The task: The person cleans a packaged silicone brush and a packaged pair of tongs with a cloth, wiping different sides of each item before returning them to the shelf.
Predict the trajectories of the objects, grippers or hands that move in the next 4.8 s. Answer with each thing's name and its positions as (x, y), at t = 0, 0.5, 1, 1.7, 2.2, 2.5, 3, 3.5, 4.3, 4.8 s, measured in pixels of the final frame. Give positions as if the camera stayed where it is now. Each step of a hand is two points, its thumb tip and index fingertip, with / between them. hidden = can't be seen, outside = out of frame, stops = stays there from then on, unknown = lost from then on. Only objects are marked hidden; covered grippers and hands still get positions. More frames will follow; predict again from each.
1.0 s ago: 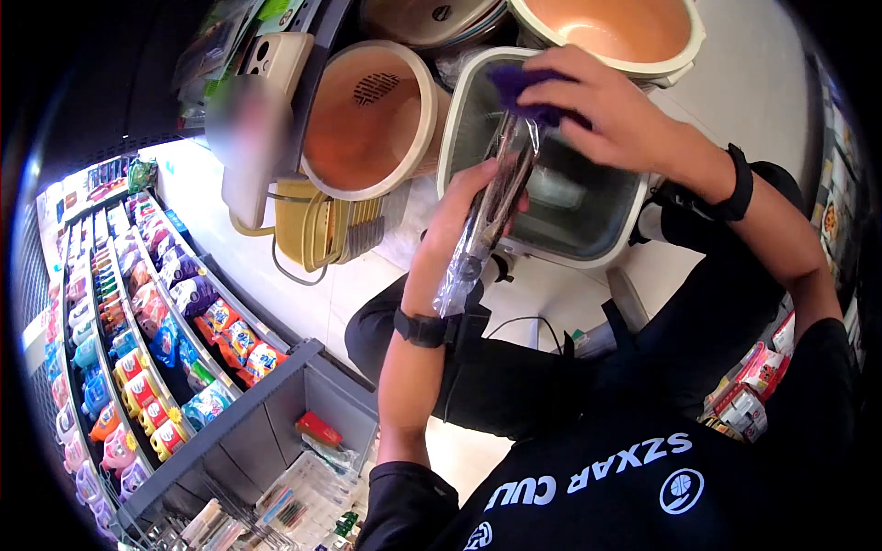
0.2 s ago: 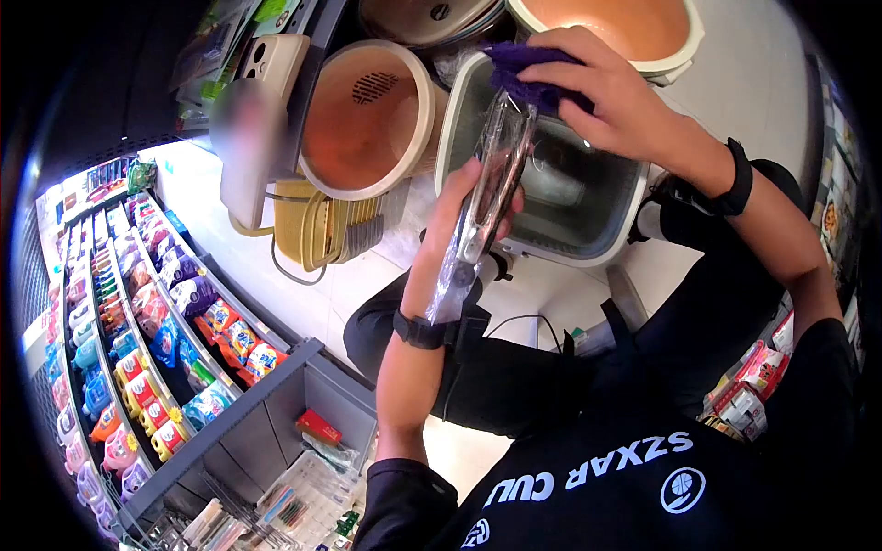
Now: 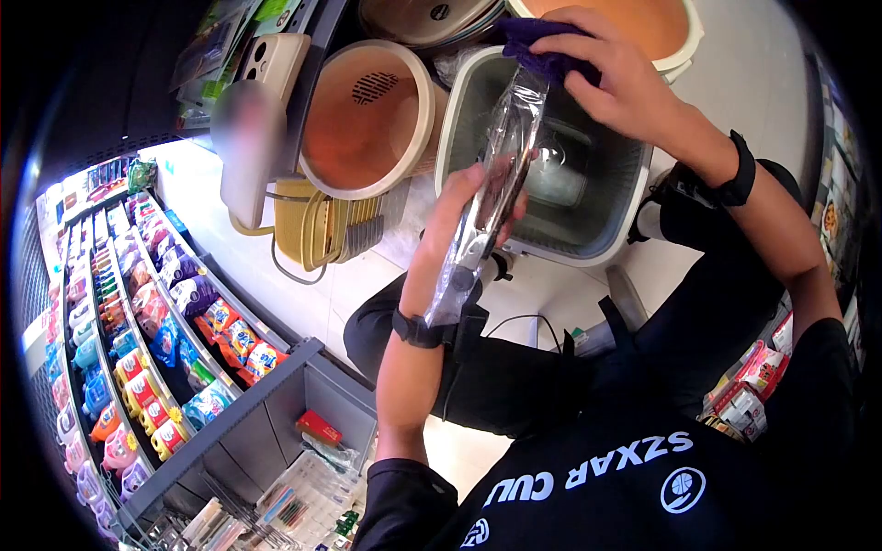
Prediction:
metal tongs in clear plastic wrap: (489, 193) (501, 181) (492, 185) (485, 189) (497, 185) (503, 186) (508, 191) (515, 197) (515, 188) (511, 185)
purple cloth: (547, 48) (572, 28) (550, 38) (531, 79) (553, 48) (568, 46) (547, 62) (536, 81) (523, 104) (521, 101)
left hand: (476, 156)/(527, 153) (466, 147)/(542, 157) (462, 150)/(537, 156) (466, 157)/(532, 150) (477, 151)/(541, 155) (481, 156)/(541, 168) (492, 160)/(534, 179) (495, 165)/(534, 175) (513, 159)/(529, 156) (515, 165)/(524, 160)
right hand: (578, 70)/(540, 44) (593, 40)/(561, 7) (578, 61)/(541, 35) (564, 109)/(528, 88) (579, 67)/(543, 40) (580, 56)/(549, 31) (576, 80)/(539, 62) (570, 102)/(535, 86) (562, 130)/(531, 113) (559, 129)/(530, 114)

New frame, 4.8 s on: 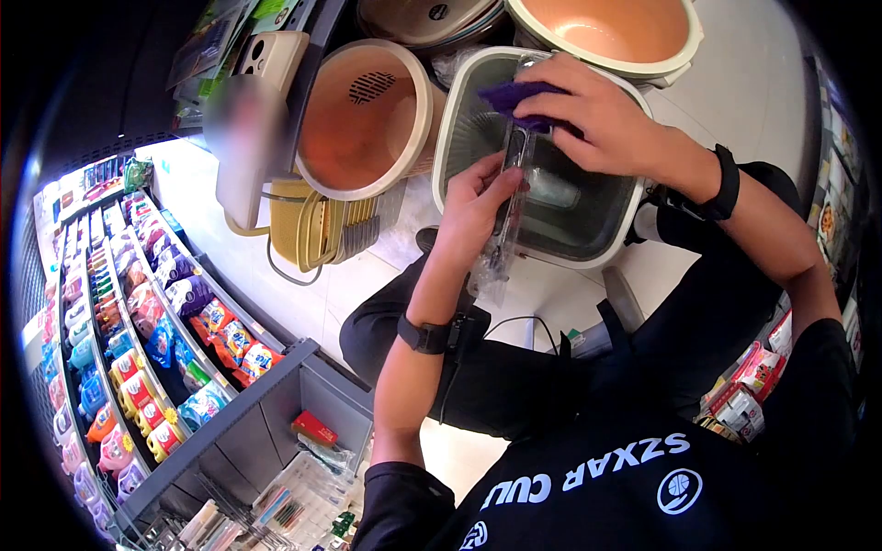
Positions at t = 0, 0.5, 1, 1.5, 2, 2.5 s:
metal tongs in clear plastic wrap: (510, 187) (509, 177) (495, 162) (494, 156) (479, 168) (152, 115)
purple cloth: (521, 102) (544, 54) (566, 23) (566, 20) (564, 22) (556, 29)
left hand: (514, 167)/(522, 162) (504, 168)/(521, 169) (455, 163)/(529, 158) (450, 152)/(525, 141) (449, 201)/(489, 217) (134, 142)/(177, 135)
right hand: (559, 131)/(530, 116) (572, 80)/(541, 60) (585, 43)/(557, 16) (592, 50)/(560, 18) (590, 58)/(556, 21) (590, 63)/(558, 29)

